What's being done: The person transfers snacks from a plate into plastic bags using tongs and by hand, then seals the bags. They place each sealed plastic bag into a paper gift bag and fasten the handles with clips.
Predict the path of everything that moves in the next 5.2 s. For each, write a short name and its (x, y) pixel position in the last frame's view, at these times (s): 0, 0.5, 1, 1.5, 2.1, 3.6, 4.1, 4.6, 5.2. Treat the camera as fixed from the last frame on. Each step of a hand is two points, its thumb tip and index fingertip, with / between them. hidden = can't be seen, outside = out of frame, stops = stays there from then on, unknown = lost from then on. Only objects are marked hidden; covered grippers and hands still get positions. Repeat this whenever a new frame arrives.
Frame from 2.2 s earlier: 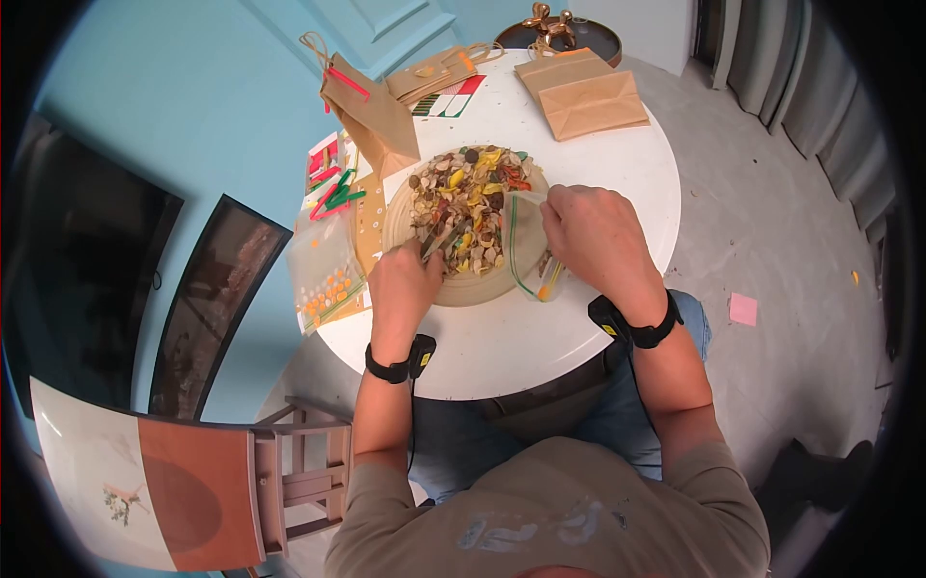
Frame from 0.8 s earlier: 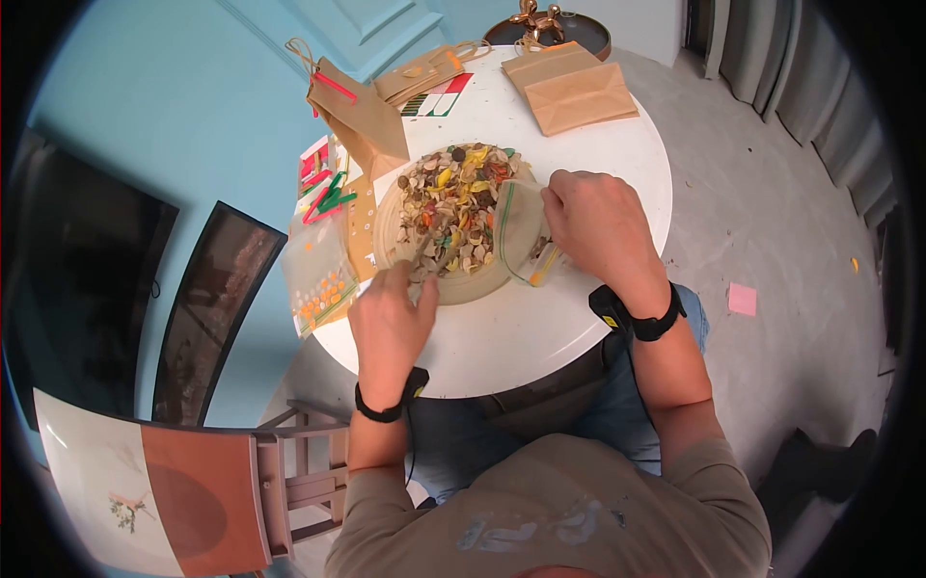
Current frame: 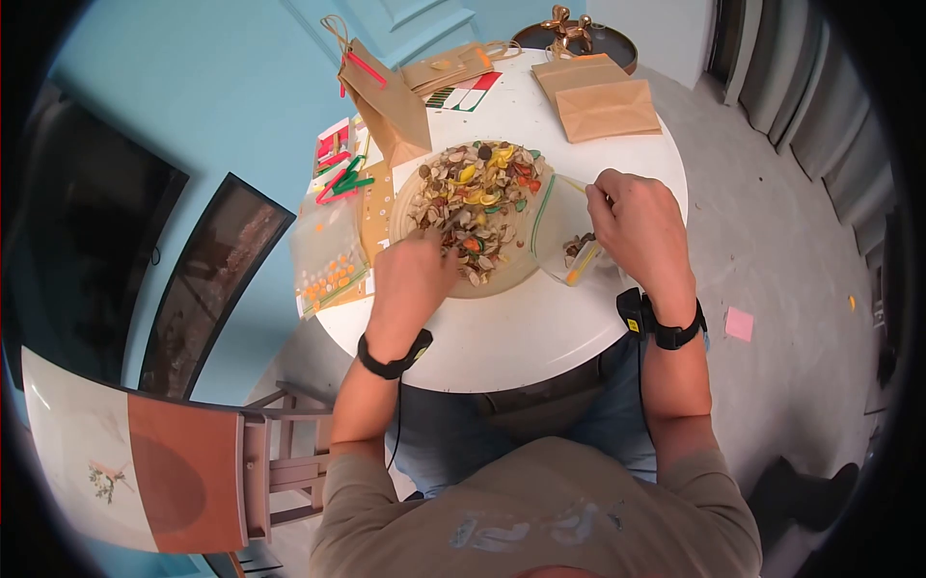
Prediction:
metal tongs: (447, 236) (410, 243) (446, 232) (459, 226) (470, 257) (441, 237) (495, 254) (381, 287) (440, 242)
left hand: (451, 251)/(434, 249) (408, 263)/(389, 262) (453, 248)/(434, 240) (458, 246)/(443, 242) (474, 287)/(456, 261) (432, 255)/(421, 254) (486, 271)/(470, 250) (381, 306)/(370, 303) (438, 263)/(419, 257)

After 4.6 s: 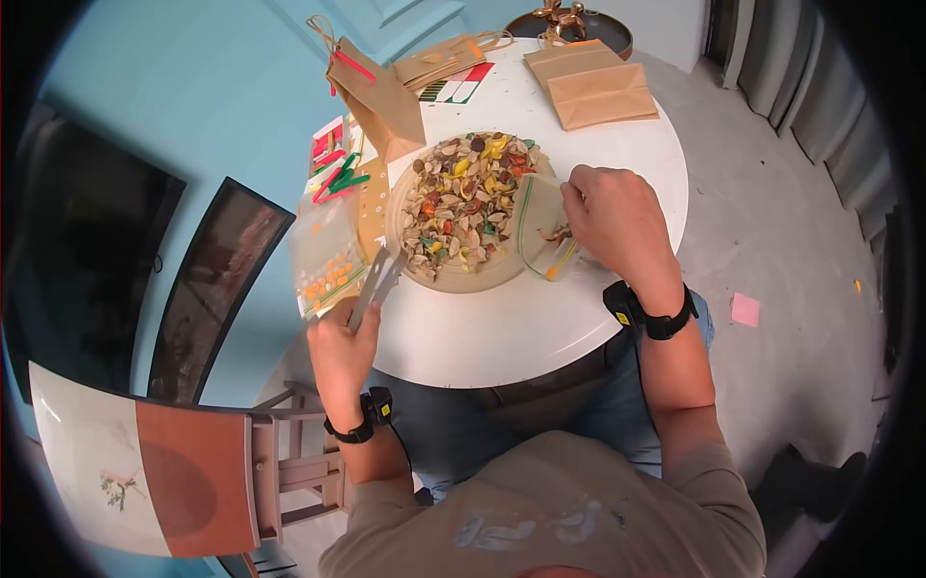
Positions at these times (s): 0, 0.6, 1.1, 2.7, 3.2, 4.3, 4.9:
metal tongs: (376, 285) (434, 237) (443, 234) (446, 231) (446, 226) (433, 238) (423, 228)
left hand: (377, 304)/(366, 301) (433, 258)/(414, 253) (440, 247)/(421, 248) (459, 246)/(439, 242) (440, 241)/(425, 248) (431, 257)/(413, 247) (419, 238)/(407, 243)

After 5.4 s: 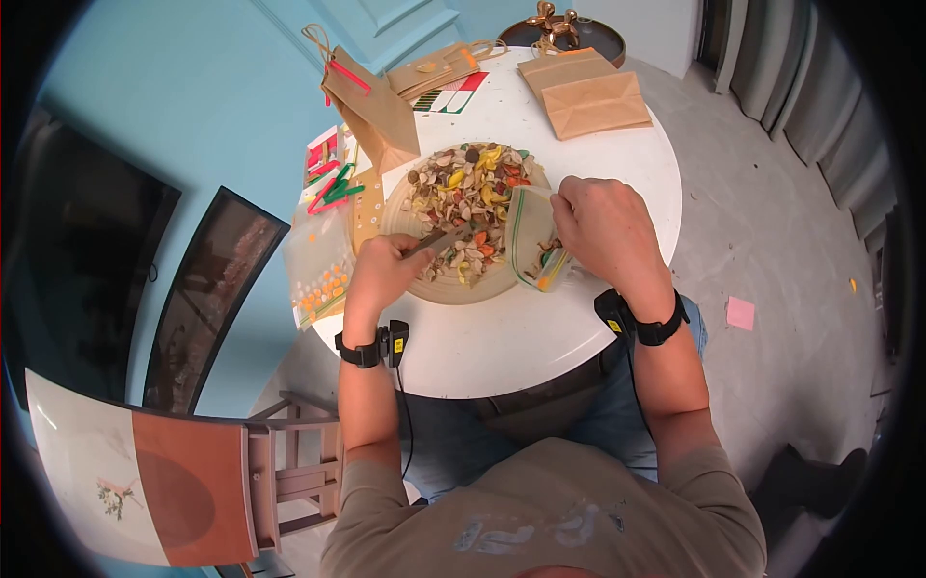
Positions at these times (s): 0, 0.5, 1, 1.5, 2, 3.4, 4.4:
metal tongs: (435, 241) (426, 235) (456, 268) (423, 273) (411, 248) (425, 269) (438, 261)
left hand: (428, 255)/(418, 255) (412, 252)/(406, 254) (466, 288)/(446, 264) (433, 289)/(414, 273) (417, 266)/(398, 268) (425, 292)/(408, 280) (434, 271)/(422, 278)

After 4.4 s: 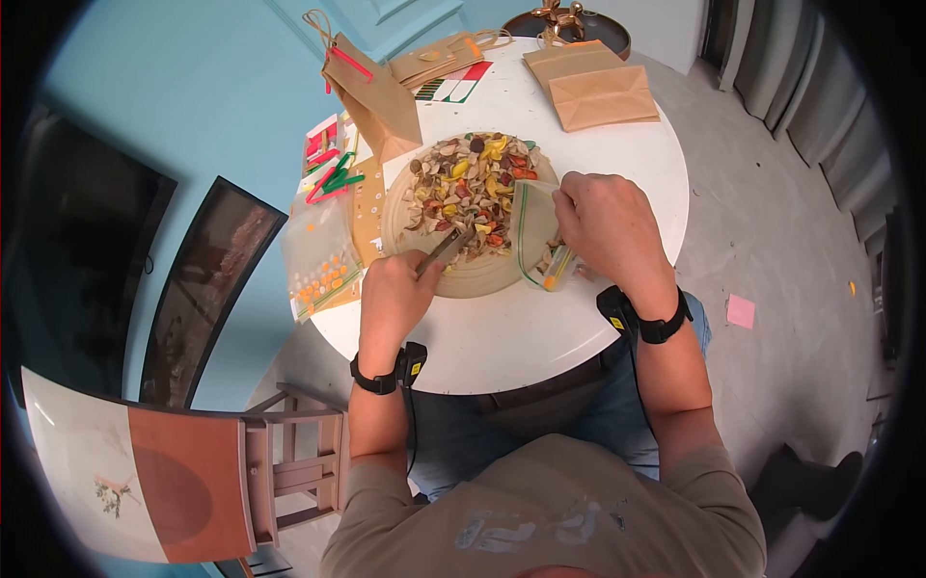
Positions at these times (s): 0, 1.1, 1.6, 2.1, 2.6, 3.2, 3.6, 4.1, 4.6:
metal tongs: (441, 253) (448, 252) (435, 231) (440, 226) (435, 239) (451, 130) (462, 165) (442, 152) (444, 143)
left hand: (438, 264)/(424, 271) (449, 273)/(429, 263) (434, 246)/(411, 247) (441, 239)/(422, 244) (432, 256)/(419, 256) (449, 149)/(423, 153) (475, 173)/(447, 177) (445, 158)/(419, 165) (443, 153)/(422, 154)

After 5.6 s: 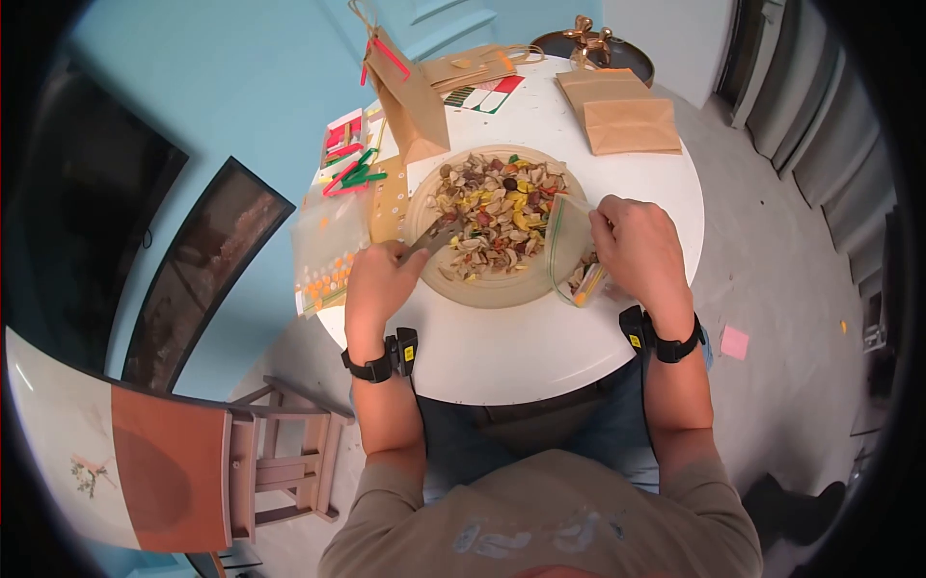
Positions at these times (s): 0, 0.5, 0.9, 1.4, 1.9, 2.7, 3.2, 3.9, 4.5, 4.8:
metal tongs: (431, 238) (427, 247) (440, 241) (492, 259) (433, 253) (450, 250) (481, 257) (443, 240) (429, 237) (518, 262)
left hand: (421, 252)/(407, 263) (425, 254)/(415, 256) (429, 255)/(419, 258) (482, 287)/(462, 269) (425, 269)/(412, 272) (444, 269)/(433, 271) (469, 281)/(448, 269) (441, 257)/(421, 259) (423, 253)/(414, 256) (503, 280)/(487, 269)
right hand: (597, 216)/(608, 228) (596, 219)/(609, 233) (597, 217)/(608, 231) (603, 217)/(613, 232) (587, 222)/(599, 236) (590, 221)/(602, 235) (596, 217)/(606, 232) (581, 220)/(592, 241) stops

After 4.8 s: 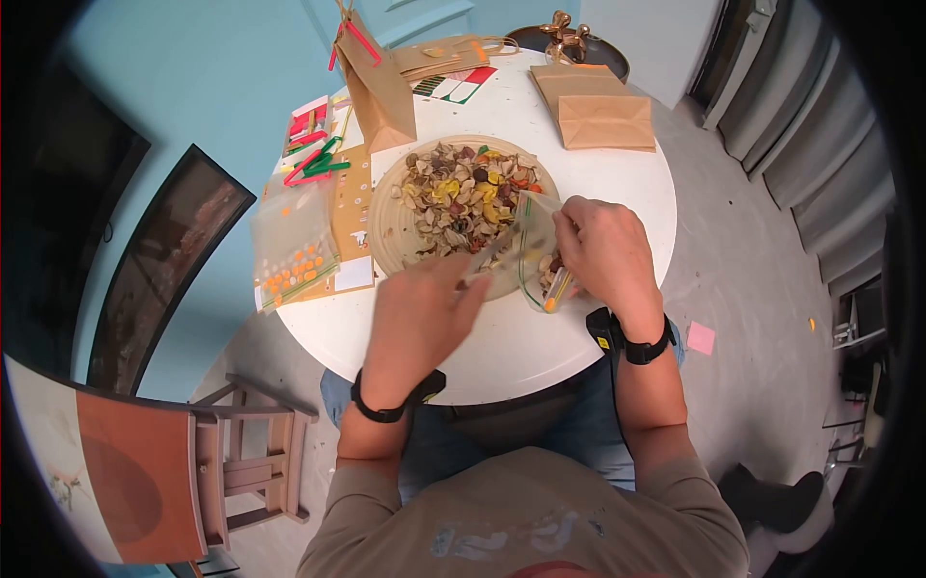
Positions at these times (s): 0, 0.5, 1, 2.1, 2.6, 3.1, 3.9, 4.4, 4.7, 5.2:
metal tongs: (489, 257) (449, 266) (417, 252) (421, 268) (433, 259) (439, 254) (406, 238) (419, 242) (423, 235) (447, 247)
left hand: (473, 276)/(456, 264) (445, 285)/(420, 279) (417, 274)/(392, 275) (414, 290)/(394, 283) (425, 277)/(408, 280) (426, 278)/(409, 284) (400, 257)/(380, 254) (409, 256)/(398, 256) (412, 254)/(399, 260) (443, 273)/(416, 270)
right hand: (563, 216)/(574, 236) (581, 208)/(592, 226) (570, 211)/(582, 232) (556, 216)/(571, 233) (561, 217)/(575, 234) (561, 216)/(572, 232) (562, 215)/(575, 233) (563, 215)/(575, 233) (562, 216)/(573, 233) (583, 214)/(592, 231)

